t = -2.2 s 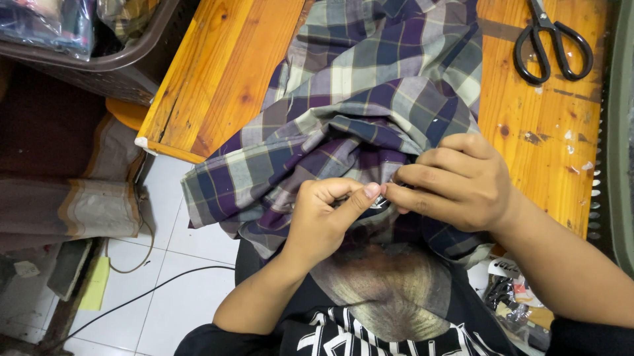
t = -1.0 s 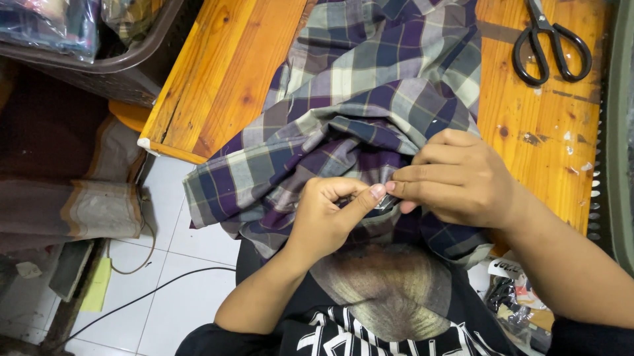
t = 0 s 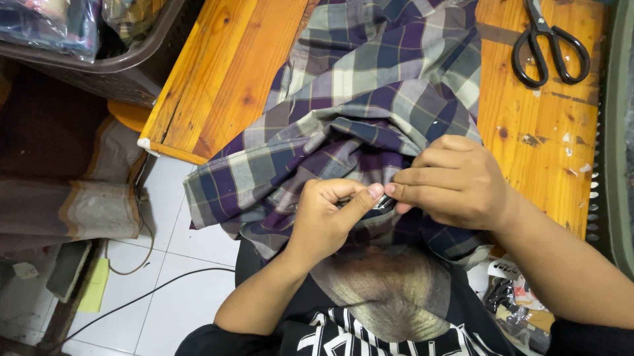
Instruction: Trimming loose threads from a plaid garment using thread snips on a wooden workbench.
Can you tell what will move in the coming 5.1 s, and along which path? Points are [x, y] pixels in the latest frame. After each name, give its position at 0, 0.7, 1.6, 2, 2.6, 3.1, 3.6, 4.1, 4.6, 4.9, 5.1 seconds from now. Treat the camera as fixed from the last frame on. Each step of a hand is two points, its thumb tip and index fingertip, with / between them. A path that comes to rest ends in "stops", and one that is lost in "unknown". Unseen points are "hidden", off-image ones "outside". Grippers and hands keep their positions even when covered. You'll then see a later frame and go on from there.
left hand: [382, 189]/[379, 211] [380, 187]/[370, 216] [377, 182]/[341, 218] [373, 181]/[343, 217] [373, 180]/[343, 216] [372, 179]/[344, 216] [371, 178]/[345, 216] [371, 177]/[343, 214] stops

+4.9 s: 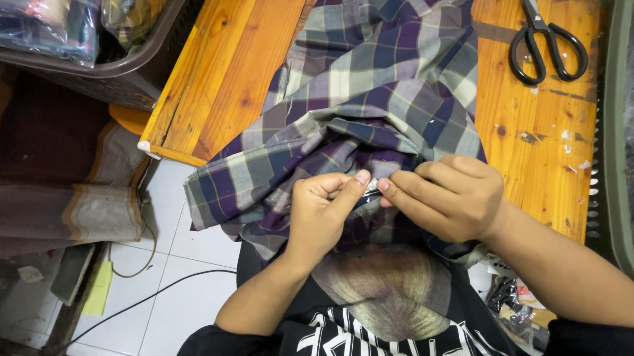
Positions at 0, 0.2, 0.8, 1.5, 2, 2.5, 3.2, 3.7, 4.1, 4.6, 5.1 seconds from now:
purple and grey plaid shirt: [357, 117] [355, 116] [356, 117] [355, 116] [355, 117] [355, 117] [357, 118] [356, 117] [355, 118] [357, 118] [369, 112]
left hand: [367, 175]/[337, 213] [367, 175]/[337, 214] [366, 175]/[352, 213] [364, 174]/[333, 211] [364, 174]/[337, 213] [365, 173]/[340, 212] [373, 204]/[367, 155] [372, 206]/[368, 158] [375, 203]/[373, 163] [377, 199]/[376, 172] [370, 181]/[374, 178]
right hand: [384, 196]/[385, 183] [381, 198]/[383, 185] [380, 200]/[379, 186] [380, 197]/[380, 183] [380, 196]/[379, 184] [381, 195]/[380, 183] [390, 183]/[384, 176] [385, 191]/[383, 182] [389, 189]/[382, 187] [418, 191]/[392, 147] [390, 175]/[392, 150]

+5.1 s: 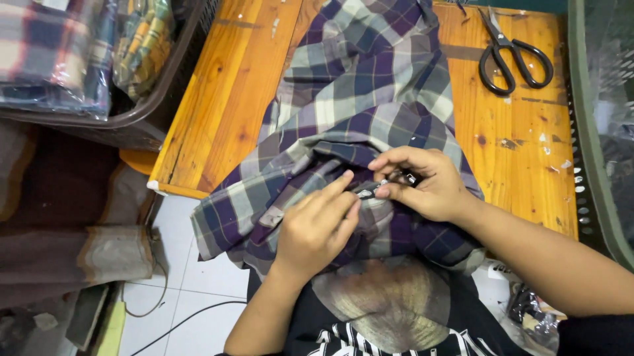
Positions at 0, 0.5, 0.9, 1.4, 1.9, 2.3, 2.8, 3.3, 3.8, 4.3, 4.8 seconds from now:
purple and grey plaid shirt: [347, 138] [348, 138] [344, 138] [332, 143] [340, 146] [341, 147] [343, 149] stops
small black thread snips: [403, 178] [404, 164] [403, 166] [391, 185] [389, 201] [386, 203] [385, 206] [384, 198] hidden hidden hidden
left hand: [353, 199]/[356, 196] [347, 192]/[349, 196] [376, 218]/[361, 191] [367, 205]/[367, 196] [380, 214]/[382, 212] [375, 216]/[383, 212] [375, 216]/[385, 213] [377, 209]/[381, 209] [375, 204]/[380, 202] stops
right hand: [374, 192]/[373, 169] [378, 180]/[376, 154] [377, 183]/[377, 161] [403, 175]/[396, 177] [387, 177]/[409, 189] [380, 183]/[412, 196] [378, 184]/[406, 197] [379, 175]/[407, 197] [382, 172]/[410, 195] [386, 169]/[412, 191] [384, 169]/[408, 190]

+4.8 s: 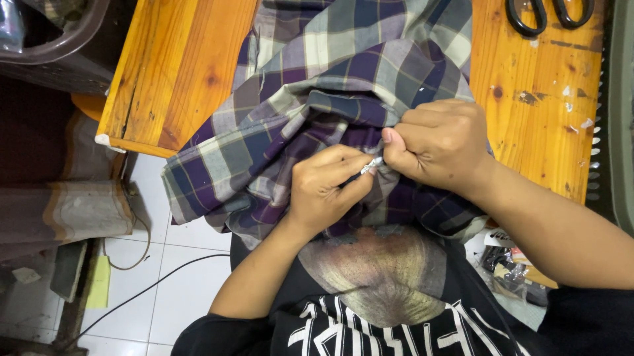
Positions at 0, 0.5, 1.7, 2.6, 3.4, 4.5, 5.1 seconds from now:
left hand: [373, 165]/[379, 162] [373, 163]/[378, 158] [373, 182]/[381, 187] [373, 179]/[375, 191] [372, 179]/[368, 190] [370, 175]/[365, 190] [368, 174]/[362, 188]
right hand: [389, 126]/[415, 152] [389, 125]/[414, 152] [383, 150]/[414, 160] [388, 147]/[419, 158] [385, 148]/[420, 159] [383, 153]/[418, 159] [383, 142]/[416, 157]

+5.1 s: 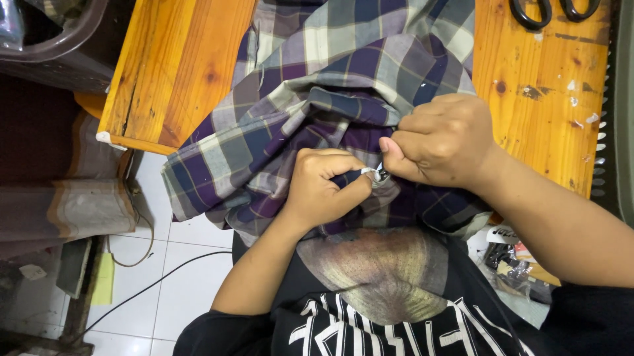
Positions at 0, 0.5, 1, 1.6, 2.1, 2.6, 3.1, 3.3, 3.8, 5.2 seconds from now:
small black thread snips: [382, 168] [382, 167] [375, 161] [374, 157] [373, 157] [374, 159] [374, 160] [374, 160] [375, 162] [418, 137]
left hand: [370, 171]/[363, 185] [370, 167]/[362, 184] [366, 163]/[363, 178] [371, 163]/[368, 174] [372, 163]/[369, 176] [372, 162]/[370, 173] [374, 164]/[369, 175] [373, 164]/[369, 174] [374, 166]/[370, 176] [374, 156]/[375, 152]
right hand: [384, 138]/[418, 154] [385, 129]/[416, 152] [387, 127]/[409, 158] [389, 121]/[408, 161] [385, 123]/[406, 162] [388, 122]/[411, 162] [384, 124]/[408, 160] [384, 123]/[408, 160] [386, 125]/[410, 159] [363, 151]/[375, 149]

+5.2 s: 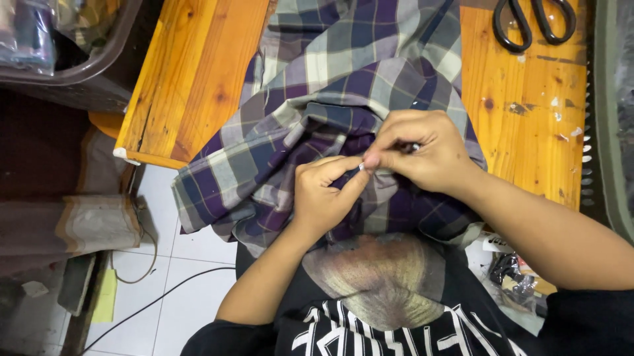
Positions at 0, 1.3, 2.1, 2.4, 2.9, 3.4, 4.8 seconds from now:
purple and grey plaid shirt: [342, 105] [339, 105] [338, 104] [338, 103] [335, 102] [343, 108] [350, 128]
small black thread snips: [408, 148] [404, 136] [396, 158] [400, 150] [396, 158] [432, 107] [432, 272]
left hand: [370, 167]/[371, 163] [347, 167]/[351, 161] [358, 194]/[358, 176] [351, 184]/[351, 175] [322, 176]/[322, 167] [346, 187]/[345, 176] [409, 216]/[412, 219]
right hand: [359, 161]/[369, 160] [372, 135]/[368, 140] [356, 190]/[362, 160] [365, 158]/[366, 162] [371, 172]/[372, 160] [377, 149]/[413, 83] [439, 237]/[410, 255]

